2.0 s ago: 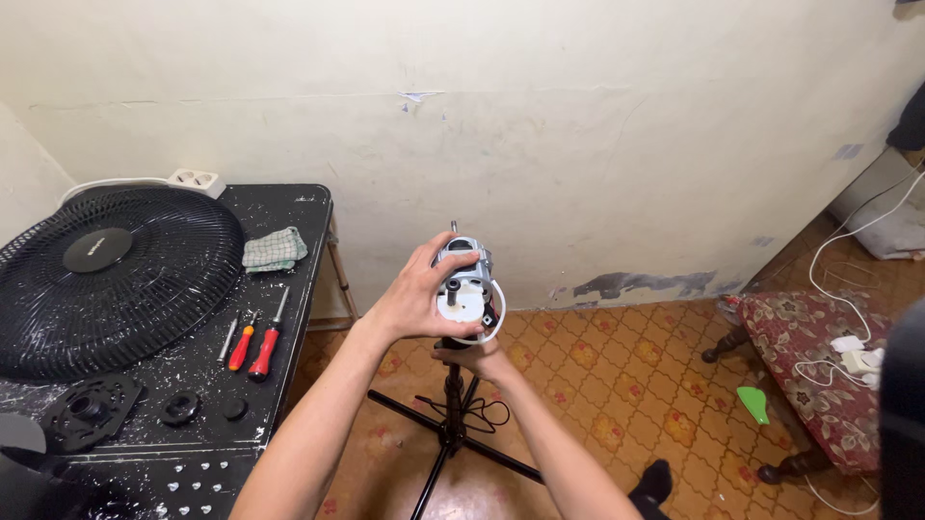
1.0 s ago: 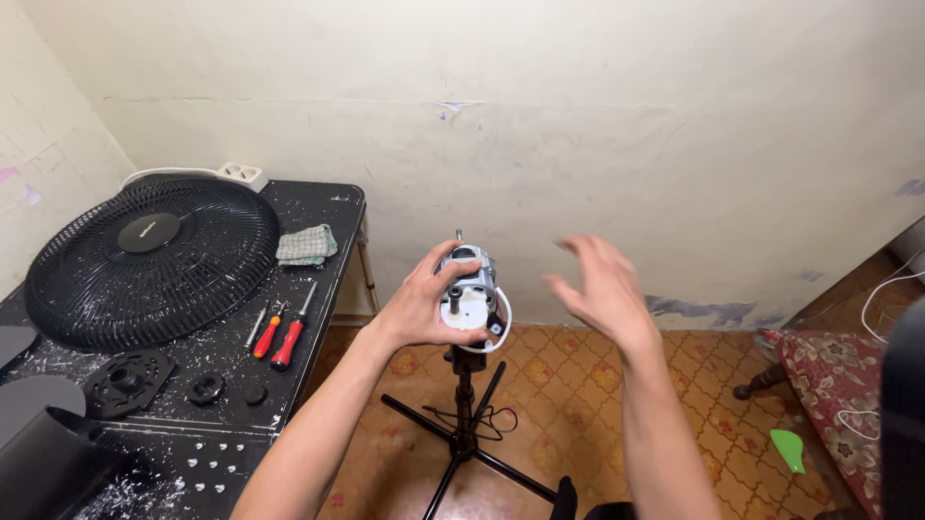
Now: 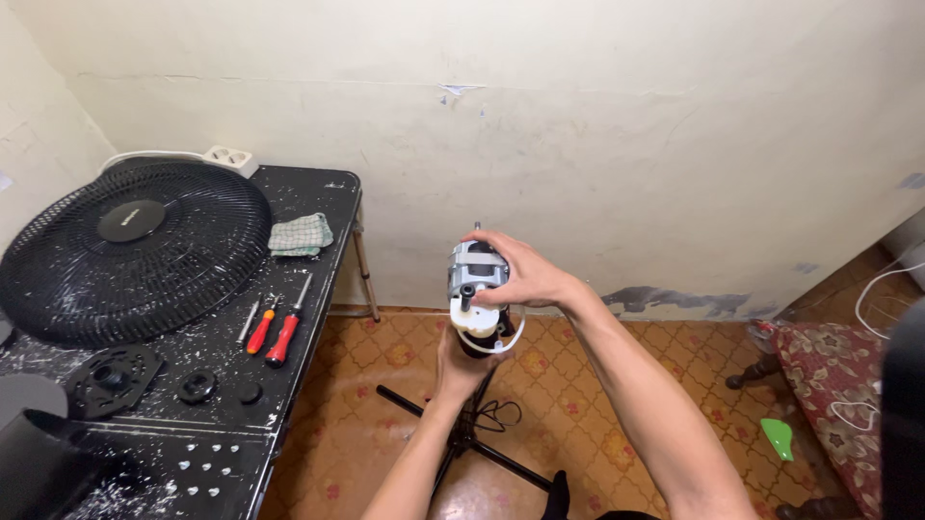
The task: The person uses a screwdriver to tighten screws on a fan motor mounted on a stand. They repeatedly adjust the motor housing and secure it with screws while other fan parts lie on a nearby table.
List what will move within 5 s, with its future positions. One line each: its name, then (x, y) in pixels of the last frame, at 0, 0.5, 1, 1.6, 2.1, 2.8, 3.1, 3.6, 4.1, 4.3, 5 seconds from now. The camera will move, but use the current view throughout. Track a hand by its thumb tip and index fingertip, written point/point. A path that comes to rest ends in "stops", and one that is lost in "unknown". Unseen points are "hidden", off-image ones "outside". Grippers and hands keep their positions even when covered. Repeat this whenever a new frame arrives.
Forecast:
fan motor on black stand: (478, 289) (486, 285) (483, 278) (480, 275) (478, 274) (475, 271) (478, 271) (481, 269) (481, 265) (484, 267) (472, 264)
left hand: (513, 353)/(467, 308) (494, 349)/(470, 302) (482, 339)/(470, 333) (486, 325)/(488, 316) (485, 320)/(469, 314) (484, 309)/(492, 320) (493, 320)/(487, 339) (492, 318)/(462, 232) (493, 319)/(454, 231) (467, 325)/(439, 257) (171, 461)/(173, 445)
right hand: (479, 301)/(465, 241) (487, 295)/(474, 232) (480, 288)/(473, 228) (477, 287)/(471, 228) (477, 287)/(471, 228) (471, 283)/(468, 226) (477, 281)/(473, 224) (477, 283)/(479, 221) (481, 279)/(488, 222) (483, 279)/(488, 222) (470, 275)/(476, 218)

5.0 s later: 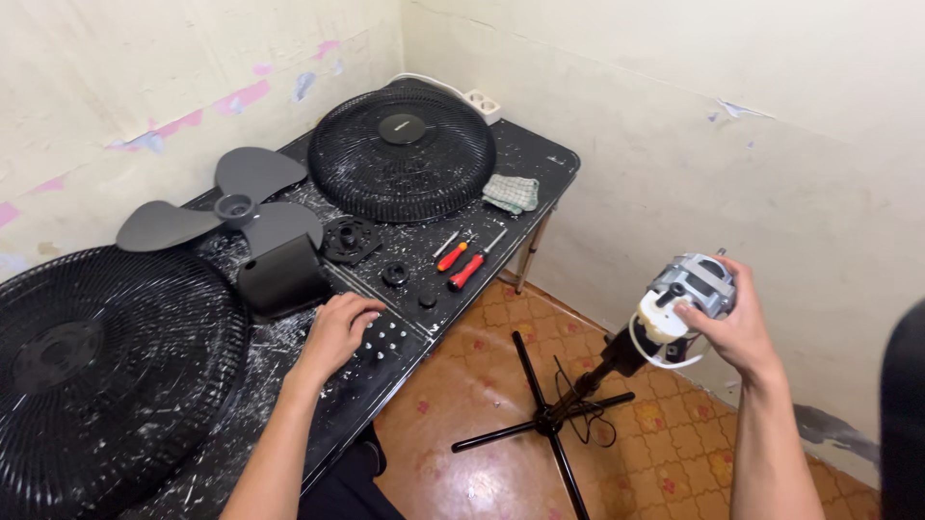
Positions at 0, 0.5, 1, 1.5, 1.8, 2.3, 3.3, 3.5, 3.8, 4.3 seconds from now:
small silver screw: hidden hidden (343, 328) (412, 302) (526, 314) (649, 324) hidden hidden hidden hidden
left hand: (375, 315)/(380, 305) (356, 343)/(357, 330) (343, 331)/(342, 329) (405, 302)/(409, 291) (518, 312)/(519, 304) (645, 328)/(645, 318) (668, 315)/(675, 307) (671, 312)/(676, 306) (673, 316)/(671, 308) (671, 302)/(672, 295)

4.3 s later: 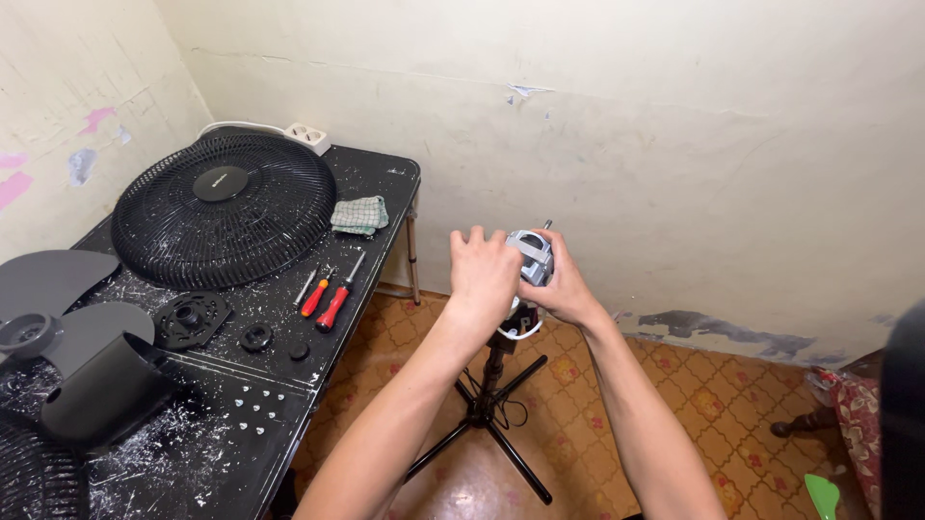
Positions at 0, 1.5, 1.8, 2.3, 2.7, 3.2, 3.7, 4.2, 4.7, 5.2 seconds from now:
red and orange screwdriver: (317, 295) (317, 295) (317, 295) (317, 295) (317, 295) (317, 295) (317, 295) (320, 287) (325, 248) (449, 324)
left hand: (508, 270)/(506, 264) (520, 281)/(497, 260) (525, 279)/(497, 265) (526, 275)/(498, 268) (525, 248)/(502, 243) (381, 257)/(378, 250) (292, 292)/(295, 289) (319, 298)/(305, 298) (327, 261)/(313, 256) (449, 334)/(444, 315)

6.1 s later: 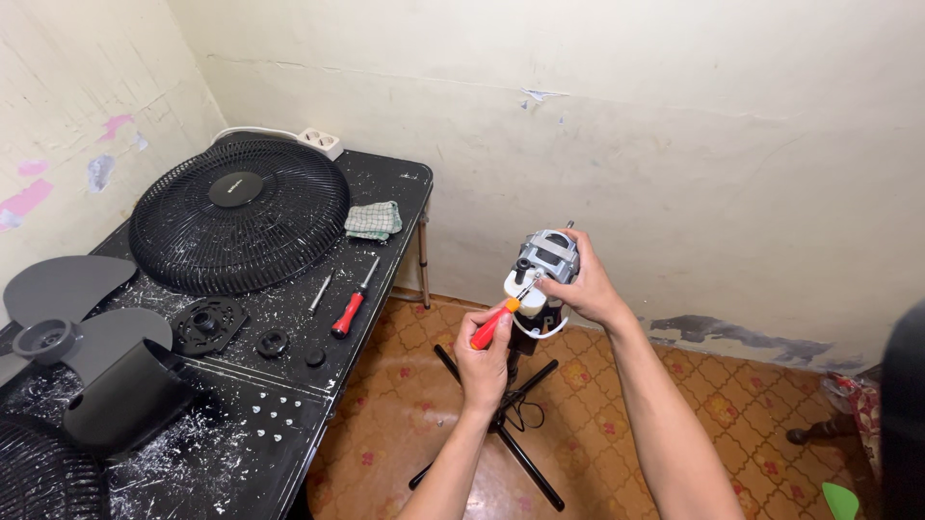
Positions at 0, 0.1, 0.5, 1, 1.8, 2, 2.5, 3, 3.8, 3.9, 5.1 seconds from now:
red and orange screwdriver: (502, 315) (502, 315) (502, 314) (508, 314) (510, 310) (509, 305) (508, 301) (504, 298) stops
left hand: (505, 318)/(502, 316) (505, 315)/(504, 315) (507, 313)/(505, 313) (518, 314)/(507, 308) (515, 314)/(500, 313) (509, 311)/(499, 308) (511, 310)/(501, 303) (507, 297)/(499, 297) (513, 298)/(496, 292) (508, 293)/(493, 300) (504, 295)/(491, 305)

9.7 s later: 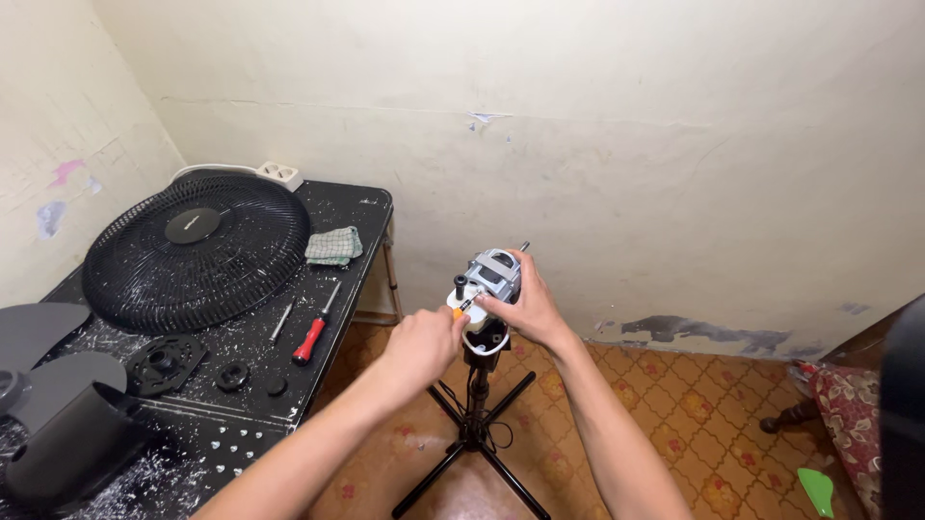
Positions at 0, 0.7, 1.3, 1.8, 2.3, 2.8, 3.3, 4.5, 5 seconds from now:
red and orange screwdriver: (457, 313) (444, 332) (457, 316) (458, 312) (455, 313) (460, 323) (465, 328) (442, 317) (486, 333)
left hand: (469, 314)/(448, 332) (457, 317)/(452, 336) (455, 326)/(439, 323) (460, 317)/(443, 322) (462, 321)/(443, 299) (446, 320)/(462, 347) (454, 330)/(467, 354) (436, 332)/(424, 323) (477, 358)/(471, 337)
right hand: (479, 299)/(504, 252) (480, 302)/(505, 254) (480, 303)/(506, 257) (481, 300)/(491, 260) (489, 297)/(480, 285) (493, 298)/(487, 286) (494, 298)/(498, 250) (477, 306)/(506, 244) (483, 338)/(476, 345)

